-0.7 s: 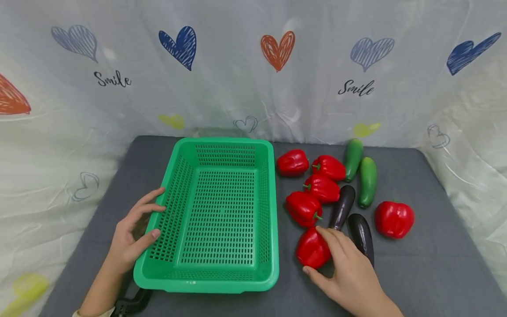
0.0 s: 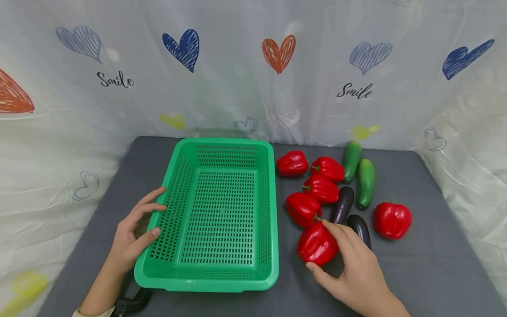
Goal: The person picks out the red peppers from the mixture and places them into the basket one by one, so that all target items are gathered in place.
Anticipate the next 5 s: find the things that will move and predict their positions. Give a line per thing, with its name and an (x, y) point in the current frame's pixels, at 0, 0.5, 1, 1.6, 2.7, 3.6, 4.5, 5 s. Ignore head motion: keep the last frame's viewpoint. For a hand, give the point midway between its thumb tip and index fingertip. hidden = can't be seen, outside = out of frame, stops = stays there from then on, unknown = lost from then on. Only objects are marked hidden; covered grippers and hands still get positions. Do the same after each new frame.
red bell pepper: (318, 245) (312, 220) (298, 200) (273, 180) (215, 184) (191, 208) (187, 238) (185, 245)
right hand: (312, 244) (307, 221) (294, 198) (269, 177) (207, 182) (184, 208) (178, 240) (177, 247)

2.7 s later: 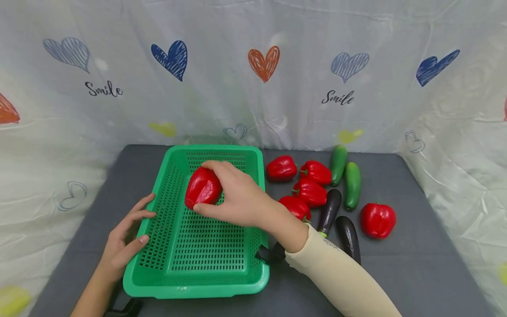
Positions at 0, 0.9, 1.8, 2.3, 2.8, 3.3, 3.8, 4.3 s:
red bell pepper: (204, 189) (181, 214) (178, 244) (175, 251) stops
right hand: (197, 188) (174, 214) (169, 246) (167, 253) (165, 255) (165, 253) (168, 251) (169, 251)

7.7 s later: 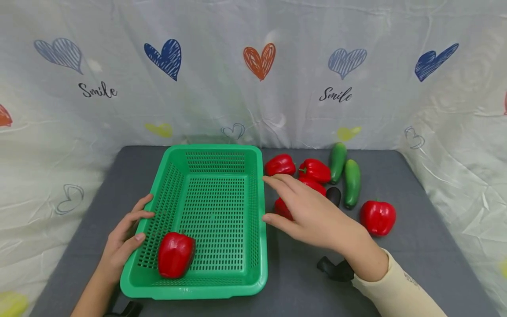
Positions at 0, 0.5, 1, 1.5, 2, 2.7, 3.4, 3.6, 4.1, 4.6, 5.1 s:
right hand: (262, 199) (289, 201) (313, 207) (341, 210) (364, 212) (373, 217) (377, 219) stops

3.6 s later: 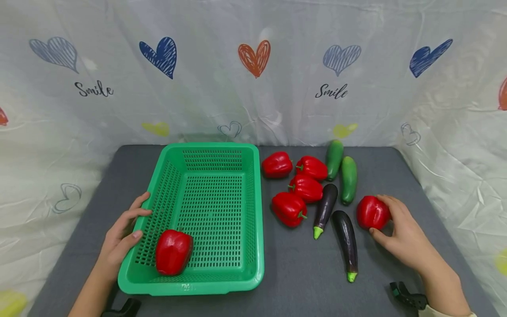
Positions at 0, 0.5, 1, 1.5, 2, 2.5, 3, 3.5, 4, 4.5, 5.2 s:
red bell pepper: (375, 213) (374, 214) (374, 213) (373, 213) (377, 210) (373, 205) (363, 197) (352, 192) (343, 188) (328, 185) (305, 185)
right hand: (373, 215) (374, 215) (373, 215) (374, 215) (378, 211) (375, 207) (363, 199) (352, 193) (344, 190) (327, 187) (306, 187)

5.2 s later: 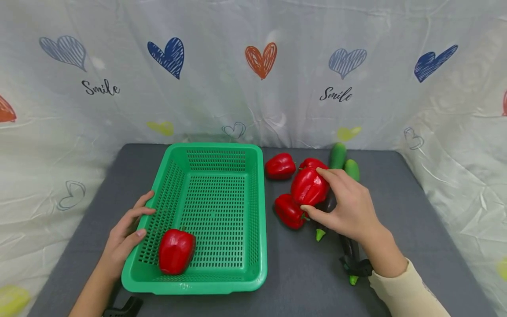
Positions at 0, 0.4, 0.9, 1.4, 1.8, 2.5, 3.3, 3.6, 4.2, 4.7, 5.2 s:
red bell pepper: (310, 187) (298, 186) (291, 182) (275, 178) (256, 179) (223, 188) (203, 201) (202, 211) (203, 229) (207, 234) (207, 249)
right hand: (310, 189) (299, 189) (290, 183) (273, 180) (253, 182) (220, 192) (200, 203) (200, 213) (202, 232) (206, 239) (206, 254)

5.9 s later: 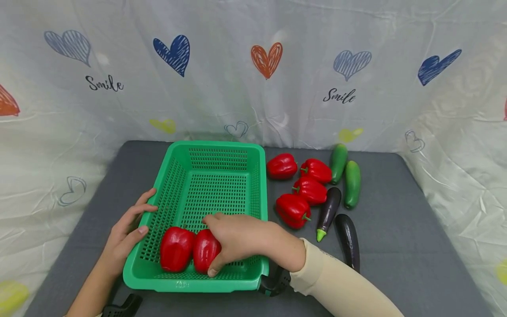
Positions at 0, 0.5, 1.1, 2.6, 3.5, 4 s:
right hand: (204, 250) (201, 245) (204, 232) (244, 216) (283, 205) (289, 211)

